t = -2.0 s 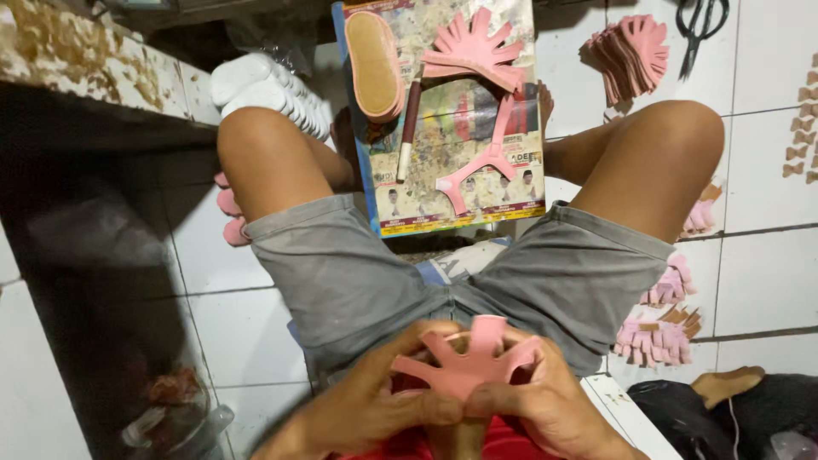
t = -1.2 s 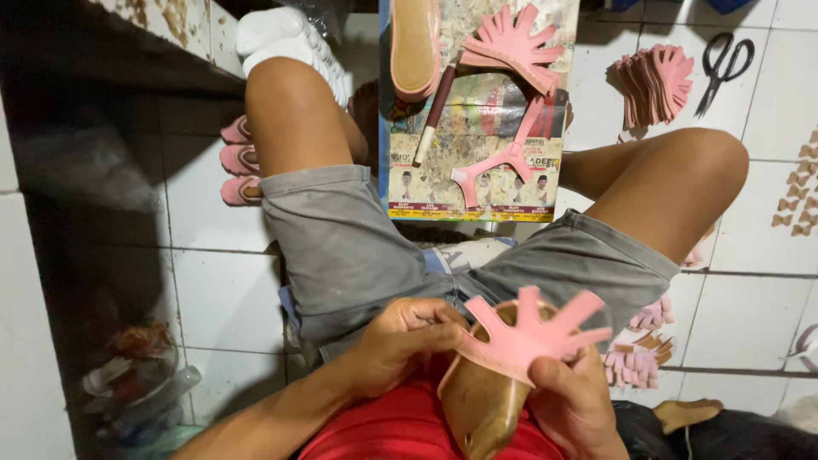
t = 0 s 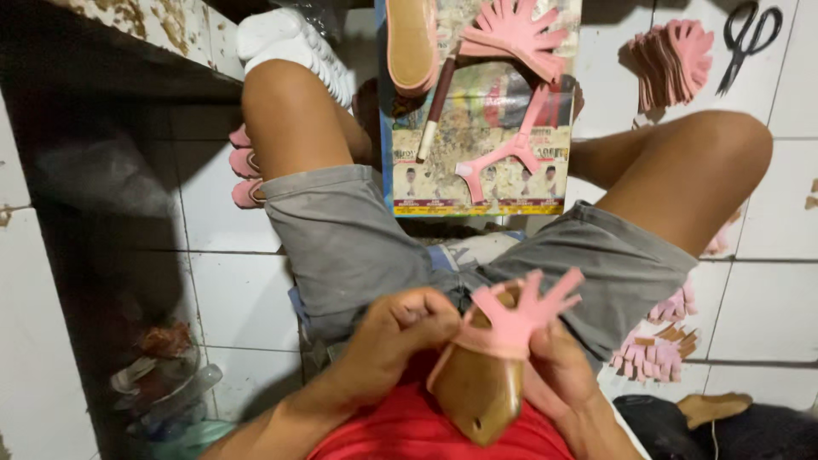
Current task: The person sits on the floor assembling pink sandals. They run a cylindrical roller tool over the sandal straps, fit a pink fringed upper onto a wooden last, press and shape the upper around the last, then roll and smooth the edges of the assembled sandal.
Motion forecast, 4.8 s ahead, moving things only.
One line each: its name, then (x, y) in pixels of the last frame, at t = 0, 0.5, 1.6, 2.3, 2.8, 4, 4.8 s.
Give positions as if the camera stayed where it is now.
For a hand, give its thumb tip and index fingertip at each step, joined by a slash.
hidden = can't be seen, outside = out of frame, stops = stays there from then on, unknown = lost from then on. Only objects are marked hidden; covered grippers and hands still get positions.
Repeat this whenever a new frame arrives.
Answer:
wooden shoe last with insole: (483, 374) (500, 403) (465, 306) (505, 410) (540, 433) (458, 414) (453, 420)
pink fringed sandal upper: (514, 325) (535, 364) (479, 259) (547, 372) (558, 454) (478, 377) (474, 387)
left hand: (449, 319)/(455, 326) (473, 344)/(479, 357) (432, 258)/(452, 248) (481, 350)/(486, 360) (501, 425)/(592, 313) (477, 392)/(471, 344) (466, 401)/(470, 347)
right hand: (540, 333)/(504, 281) (570, 376)/(532, 318) (492, 283)/(480, 238) (576, 385)/(525, 325) outside/(523, 398) (485, 324)/(500, 331) (502, 358)/(495, 341)

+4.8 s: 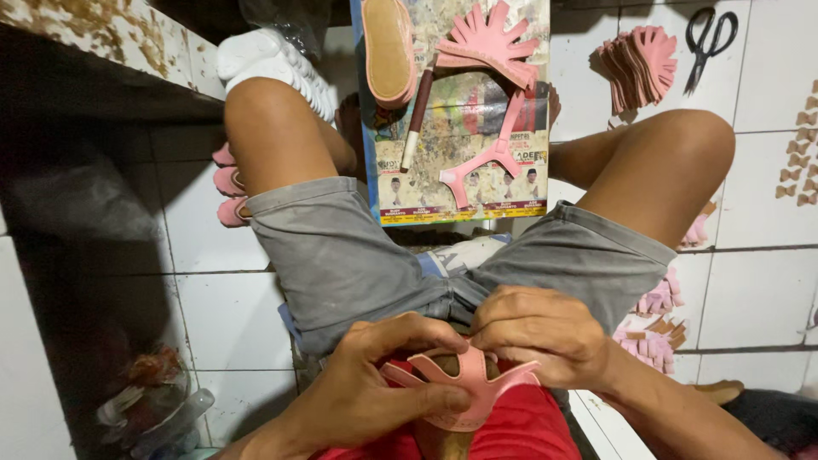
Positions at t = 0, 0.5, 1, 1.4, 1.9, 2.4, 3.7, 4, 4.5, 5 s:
wooden shoe last with insole: (447, 422) (459, 421) (441, 440) (449, 388) (431, 410) (435, 427) (455, 405) (469, 411) (490, 419) (476, 410)
pink fringed sandal upper: (467, 387) (479, 423) (462, 435) (462, 401) (418, 382) (425, 423) (467, 380) (489, 370) (498, 414) (482, 387)
left hand: (459, 401)/(460, 347) (451, 434)/(458, 384) (426, 441)/(433, 401) (436, 410)/(430, 358) (391, 385)/(404, 341) (418, 438)/(432, 382) (453, 390)/(448, 294) (453, 391)/(444, 350) (455, 383)/(523, 344) (441, 384)/(456, 358)
right hand: (492, 356)/(485, 340) (512, 420)/(497, 386) (467, 430)/(465, 406) (506, 373)/(469, 352) (459, 343)/(455, 347) (467, 404)/(359, 304) (497, 360)/(491, 271) (501, 383)/(492, 325) (529, 424)/(506, 360) (503, 406)/(489, 337)

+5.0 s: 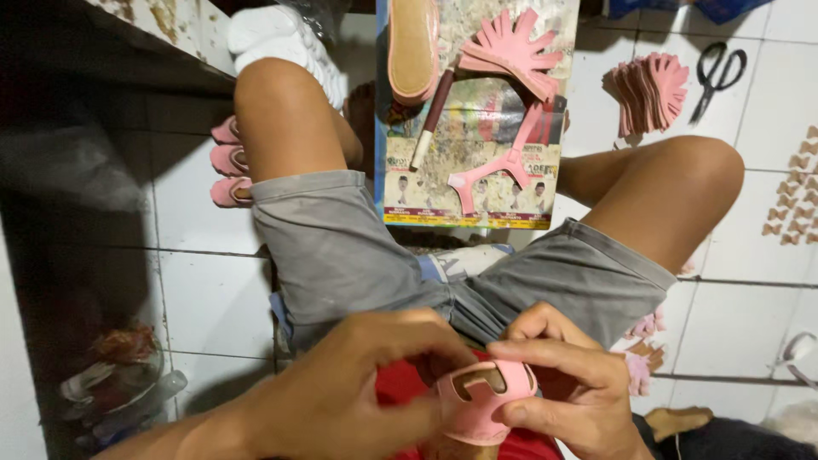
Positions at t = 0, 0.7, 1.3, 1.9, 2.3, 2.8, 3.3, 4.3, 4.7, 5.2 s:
wooden shoe last with insole: (476, 424) (478, 449) (440, 367) (452, 176) (462, 160) stops
pink fringed sandal upper: (486, 401) (479, 447) (449, 330) (464, 150) (484, 143) stops
pink ankle strap piece: (509, 161) (509, 161) (509, 161) (519, 179) (617, 189) (500, 96) (541, 61) (506, 220) (493, 242) (492, 260)
left hand: (458, 400)/(473, 373) (470, 430)/(520, 381) (452, 356)/(461, 306) (471, 190)/(456, 132) (520, 229)/(519, 198) (489, 193)/(492, 174) (533, 70)/(533, 50) (478, 224)/(489, 241) (477, 249)/(471, 264) (483, 264)/(472, 283)
right hand: (507, 423)/(498, 351) (500, 442)/(581, 315) (468, 362)/(489, 274) (527, 153)/(537, 153) (660, 195)/(653, 173) (502, 230)/(488, 219) (523, 234)/(514, 220) (592, 235)/(591, 198) (514, 263)/(535, 222) (504, 275)/(521, 232)

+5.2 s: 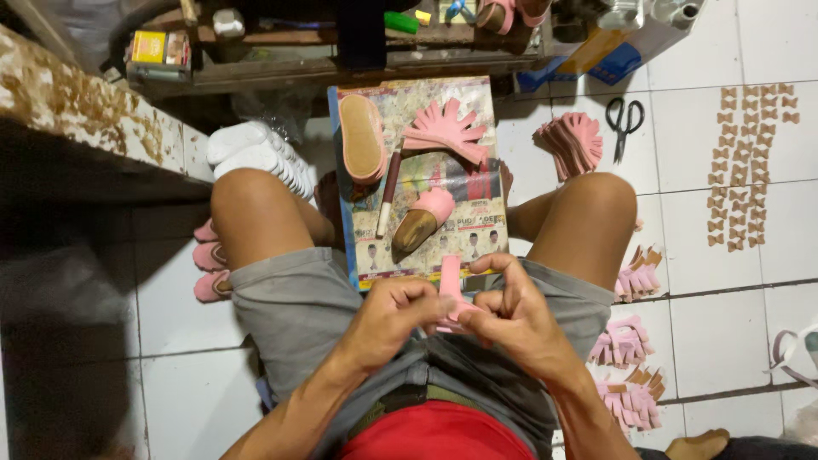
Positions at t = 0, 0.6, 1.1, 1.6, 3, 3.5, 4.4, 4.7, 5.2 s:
wooden shoe last with insole: (421, 224) (430, 211) (434, 216) (440, 231) (437, 258) (437, 254) (430, 268) (435, 260) (466, 250)
pink fringed sandal upper: (433, 206) (442, 203) (424, 191) (420, 212) (402, 240) (403, 241) (396, 253) (398, 249) (430, 230)
pink ankle strap piece: (452, 302) (524, 247) (504, 261) (460, 248) (463, 258) (446, 264) (450, 266) (446, 266) (486, 265)
left hand: (445, 306)/(439, 326) (461, 213)/(440, 185) (453, 197)/(431, 182) (445, 240)/(439, 210) (440, 266)/(435, 244) (433, 268)/(433, 237) (429, 283)/(426, 250) (429, 272)/(433, 251) (465, 303)/(435, 248)
right hand: (464, 313)/(473, 273) (539, 268)/(536, 270) (511, 283)/(523, 277) (470, 277)/(483, 235) (457, 309)/(476, 264) (459, 297)/(473, 252) (454, 319)/(467, 269) (460, 308)/(470, 259) (494, 280)/(502, 252)

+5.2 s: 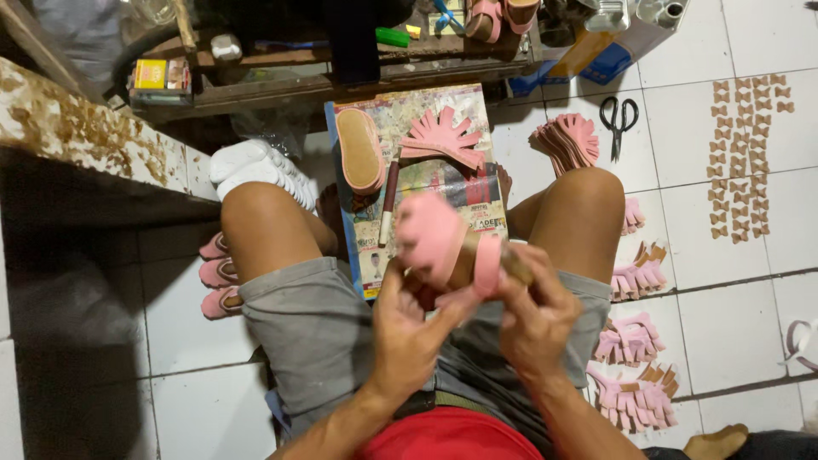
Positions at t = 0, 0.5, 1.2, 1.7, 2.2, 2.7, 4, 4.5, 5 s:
wooden shoe last with insole: (467, 253) (469, 220) (343, 254) (295, 243) (309, 246) (309, 248) (350, 286) (347, 280) (376, 259)
pink fringed sandal upper: (429, 235) (464, 190) (370, 232) hidden hidden hidden hidden hidden (376, 221)
pink ankle strap piece: (486, 266) (479, 252) (337, 281) (304, 263) (317, 258) (318, 257) (350, 270) (346, 293) (376, 295)
left hand: (466, 304)/(434, 252) (466, 270)/(444, 256) (331, 297)/(313, 270) (310, 258)/(293, 245) (312, 248)/(301, 242) (314, 248)/(304, 241) (336, 310)/(334, 287) (338, 309)/(322, 298) (338, 298)/(330, 302)
right hand: (494, 280)/(501, 253) (506, 260)/(494, 248) (353, 264)/(351, 204) (314, 253)/(302, 235) (317, 214)/(310, 217) (316, 222)/(322, 217) (351, 312)/(349, 252) (338, 261)/(339, 250) (380, 235)/(355, 209)

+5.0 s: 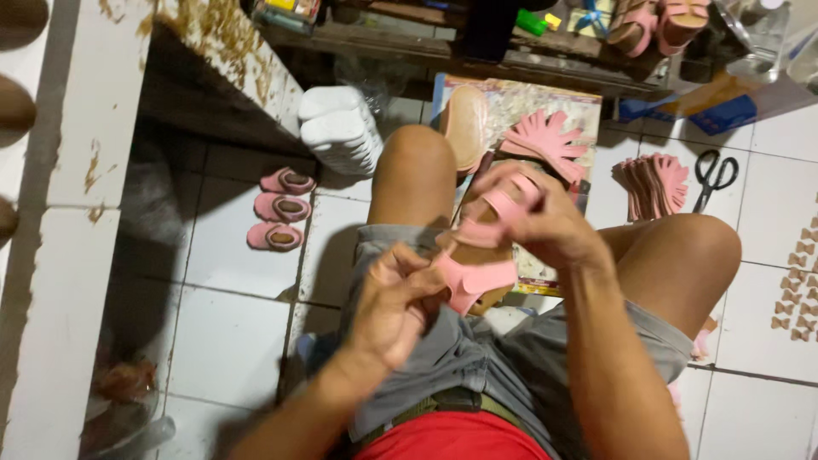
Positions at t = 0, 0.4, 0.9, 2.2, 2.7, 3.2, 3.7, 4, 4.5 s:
wooden shoe last with insole: (486, 243) (468, 228) (480, 261) (431, 240) (427, 248) (463, 217) (502, 233) (503, 243) (496, 297)
pink fringed sandal upper: (498, 204) (458, 202) (504, 205) (459, 256) (474, 221) (493, 177) (506, 183) (507, 197) (499, 254)
pink ankle strap piece: (474, 279) (464, 230) (472, 281) (426, 255) (429, 258) (435, 245) (485, 269) (487, 284) (485, 329)
left hand: (434, 269)/(421, 270) (422, 258)/(475, 240) (438, 274)/(488, 277) (419, 270)/(397, 254) (417, 275)/(419, 249) (454, 274)/(407, 260) (486, 277)/(481, 201) (501, 288)/(487, 210) (489, 300)/(491, 263)
right hand: (502, 220)/(478, 185) (459, 182)/(443, 196) (488, 220)/(504, 220) (436, 223)/(433, 209) (448, 269)/(428, 248) (520, 252)/(545, 196) (522, 266)/(502, 219) (517, 274)/(510, 227) (524, 291)/(500, 254)

